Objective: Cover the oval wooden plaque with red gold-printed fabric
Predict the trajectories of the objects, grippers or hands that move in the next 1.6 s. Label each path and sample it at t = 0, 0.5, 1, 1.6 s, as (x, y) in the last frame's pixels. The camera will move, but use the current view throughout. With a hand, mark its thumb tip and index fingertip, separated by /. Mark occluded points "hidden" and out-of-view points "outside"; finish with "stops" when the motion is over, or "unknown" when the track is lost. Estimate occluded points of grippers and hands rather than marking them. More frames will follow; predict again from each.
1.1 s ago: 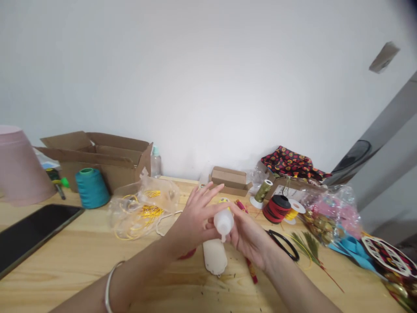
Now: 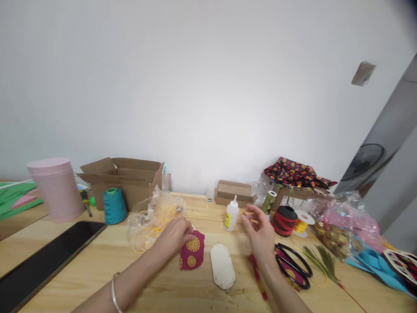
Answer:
red gold-printed fabric piece: (192, 250) (207, 255) (207, 272) (228, 290)
left hand: (193, 235)/(191, 236) (204, 234)/(207, 235) (204, 255)/(205, 244) (227, 267)/(227, 265)
right hand: (243, 215)/(247, 208) (212, 227)/(209, 227) (263, 235)/(259, 243) (230, 266)/(225, 268)

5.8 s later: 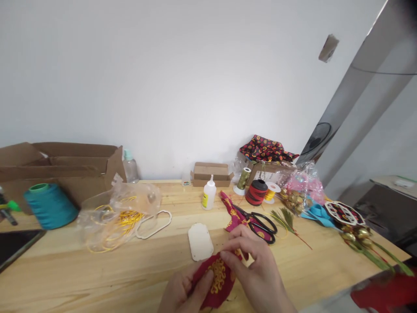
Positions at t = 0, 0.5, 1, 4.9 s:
red gold-printed fabric piece: (218, 280) (220, 282) (222, 285) (202, 260)

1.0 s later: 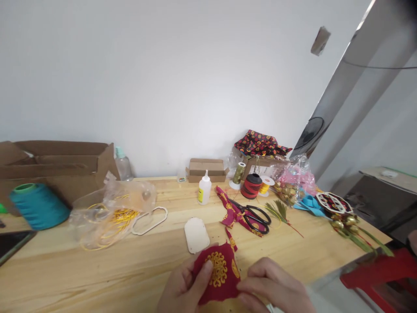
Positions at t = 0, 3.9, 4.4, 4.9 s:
red gold-printed fabric piece: (217, 273) (198, 252) (214, 262) (199, 277)
left hand: (216, 259)/(219, 244) (191, 239)/(191, 228) (208, 254)/(204, 236) unknown

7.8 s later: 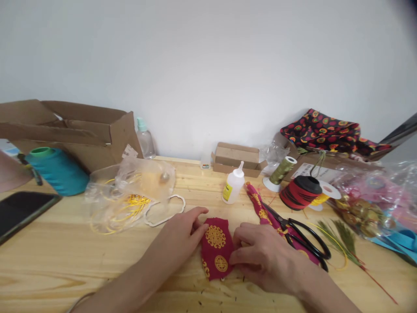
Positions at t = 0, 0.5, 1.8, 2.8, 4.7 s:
left hand: (205, 222)/(211, 212) (218, 262)/(223, 239) (218, 273)/(227, 235) (200, 278)/(210, 229) (2, 228)/outside
right hand: (239, 266)/(231, 269) (237, 250)/(220, 242) (231, 258)/(219, 221) outside/(198, 244) (222, 256)/(204, 244)

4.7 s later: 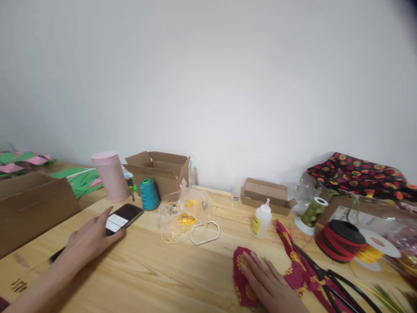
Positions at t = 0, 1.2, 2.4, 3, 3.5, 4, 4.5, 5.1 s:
red gold-printed fabric piece: (248, 276) (245, 282) (250, 269) (247, 282) (251, 276) (255, 269) (247, 273) (245, 274)
left hand: (126, 223)/(114, 207) (187, 296)/(193, 262) (191, 302)/(198, 264) unknown
right hand: (254, 290)/(238, 268) (218, 247)/(225, 225) (212, 273)/(218, 235) (218, 244)/(221, 219) (301, 228)/(282, 216) (295, 237)/(277, 228) (261, 251)/(263, 263) (254, 255)/(250, 250)

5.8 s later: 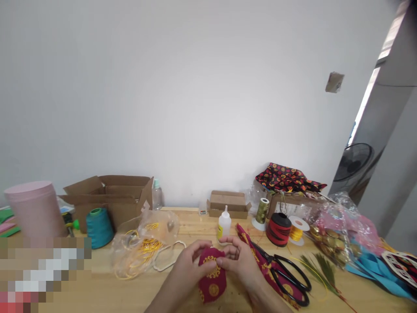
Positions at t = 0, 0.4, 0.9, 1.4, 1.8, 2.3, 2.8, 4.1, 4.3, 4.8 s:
red gold-printed fabric piece: (212, 275) (211, 274) (206, 265) (215, 257) (216, 259) (216, 269) (221, 275) (234, 272) (234, 268) (227, 284)
oval wooden plaque: hidden hidden hidden hidden hidden hidden hidden (223, 261) (223, 256) (216, 274)
left hand: (215, 265)/(213, 248) (216, 253)/(215, 252) (211, 246)/(211, 243) (217, 256)/(216, 250) (216, 252)/(219, 251) (217, 250)/(220, 259) (222, 252)/(224, 265) (223, 261)/(230, 263) (223, 262)/(229, 257) (219, 254)/(227, 252)
right hand: (214, 261)/(219, 243) (217, 251)/(217, 255) (213, 258)/(212, 262) (217, 251)/(216, 260) (218, 251)/(217, 263) (217, 253)/(213, 264) (230, 240)/(223, 261) (228, 244)/(228, 246) (228, 245)/(227, 241) (221, 254)/(221, 272)

